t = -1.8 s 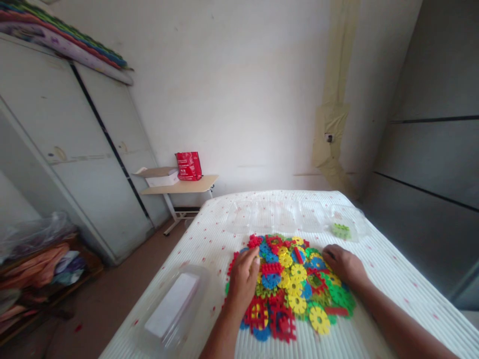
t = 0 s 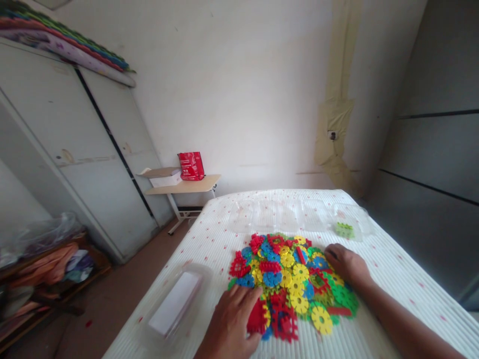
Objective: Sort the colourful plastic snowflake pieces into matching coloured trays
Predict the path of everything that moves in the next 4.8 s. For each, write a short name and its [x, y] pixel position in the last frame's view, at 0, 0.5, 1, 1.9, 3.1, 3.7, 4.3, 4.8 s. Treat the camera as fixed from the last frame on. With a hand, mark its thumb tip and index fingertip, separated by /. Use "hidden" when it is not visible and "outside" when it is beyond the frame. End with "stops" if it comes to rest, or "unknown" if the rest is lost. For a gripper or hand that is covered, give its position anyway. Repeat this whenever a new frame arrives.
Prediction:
red toothed plastic piece: [256, 315] [243, 214] [246, 221] [243, 224] stops
red toothed frame piece: [239, 265] [239, 265] [239, 265] [239, 265] [241, 266] [236, 260] [245, 260] [264, 269]
red square toothed piece: [284, 323] [284, 323] [284, 323] [284, 323] [284, 323] [284, 323] [283, 320] [285, 275]
left hand: [250, 331]/[262, 290] [241, 221]/[244, 208] [247, 222]/[245, 219] [249, 214]/[248, 212] [240, 275]/[240, 255] [237, 266]/[237, 250] [249, 269]/[243, 243] [269, 282]/[266, 254]
right hand: [326, 252]/[327, 257] [325, 252]/[327, 258] [325, 252]/[327, 259] [326, 252]/[327, 258] [325, 252]/[328, 258] [328, 248]/[328, 250] [283, 330]/[272, 310] [292, 284]/[285, 261]

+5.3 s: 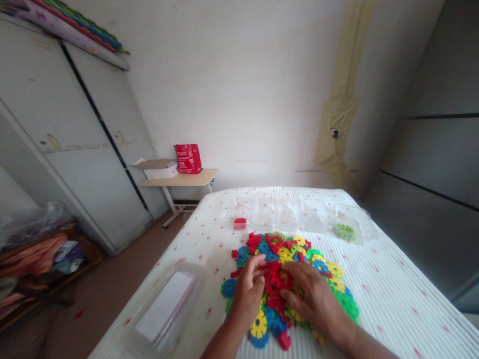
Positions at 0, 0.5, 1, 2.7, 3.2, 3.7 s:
red toothed frame piece: [272, 276] [271, 276] [273, 277] [239, 217] [240, 219] hidden
left hand: [262, 276]/[264, 257] [263, 276]/[263, 262] [268, 281]/[262, 264] [234, 221]/[233, 214] [241, 211]/[237, 211] unknown
right hand: [285, 290]/[280, 268] [281, 291]/[278, 267] [281, 291]/[278, 266] [300, 274]/[298, 247] [307, 268]/[301, 250] [311, 262]/[305, 246]

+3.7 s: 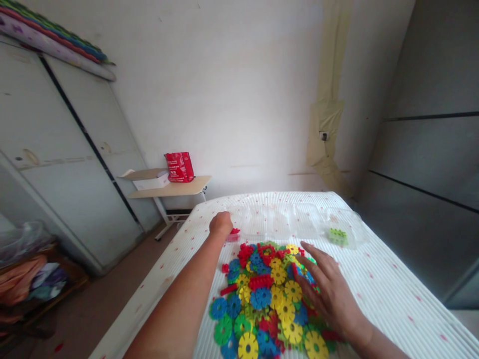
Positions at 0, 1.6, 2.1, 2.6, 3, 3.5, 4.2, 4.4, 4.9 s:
red plastic gear piece: [245, 253] [229, 226] [234, 229] stops
right hand: [303, 276]/[296, 258] [320, 260]/[316, 254] [320, 259]/[316, 254] [321, 260]/[316, 254] [322, 259]/[316, 255] [324, 261]/[317, 257] [326, 259]/[318, 256] [325, 260]/[316, 257] [320, 265]/[311, 265]

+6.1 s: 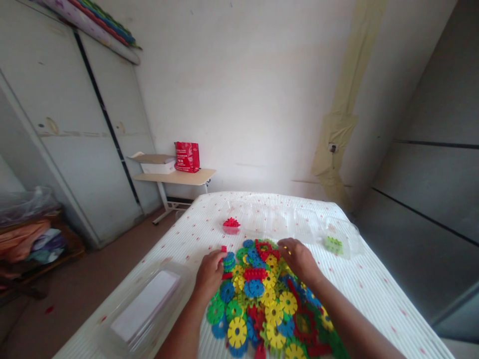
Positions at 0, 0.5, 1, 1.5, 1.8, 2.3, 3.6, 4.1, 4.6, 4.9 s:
lime green gear piece: hidden hidden [260, 247] [278, 246] [317, 267] [340, 287] [333, 274] [336, 283] stops
right hand: [280, 247]/[277, 250] [262, 251]/[257, 255] [259, 248]/[268, 246] [280, 250]/[280, 244] [319, 276]/[317, 262] [344, 291]/[334, 277] [341, 278]/[331, 259] [337, 287]/[327, 270] [348, 289]/[336, 270] [350, 293]/[338, 274]

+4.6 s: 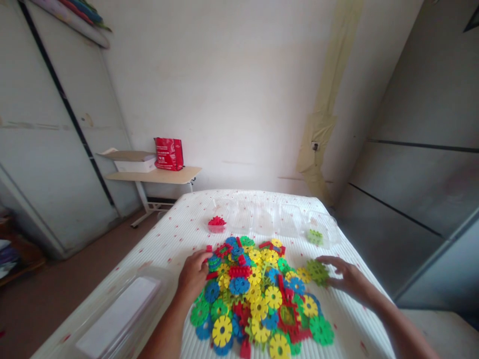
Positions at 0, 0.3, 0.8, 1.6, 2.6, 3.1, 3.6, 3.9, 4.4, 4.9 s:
lime green gear piece: [317, 272] [319, 274] [320, 276] [318, 231] [317, 235] stops
right hand: [328, 277]/[317, 261] [329, 280]/[319, 264] [329, 286]/[316, 265] [325, 236]/[319, 226] [279, 282]/[268, 285] [297, 273]/[289, 274] [295, 284]/[285, 278] [294, 290]/[280, 270] [287, 287]/[275, 273] [295, 267]/[289, 258]

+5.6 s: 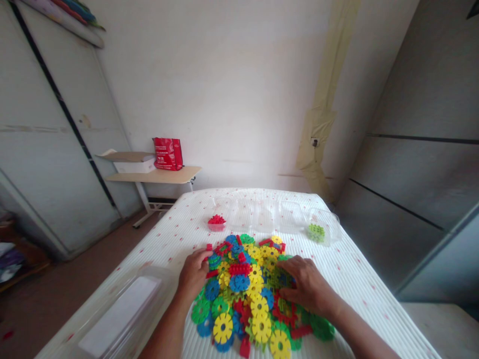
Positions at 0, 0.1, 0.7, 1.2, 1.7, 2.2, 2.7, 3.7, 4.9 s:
lime green ring gear: hidden hidden [274, 269] [273, 269] [301, 238] [318, 225] [316, 230] stops
right hand: [284, 292]/[276, 266] [284, 291]/[275, 267] [283, 272]/[278, 250] [274, 280]/[272, 257] [302, 245]/[300, 223] [322, 230]/[316, 213] [320, 225]/[315, 215] [287, 274]/[280, 275] unknown

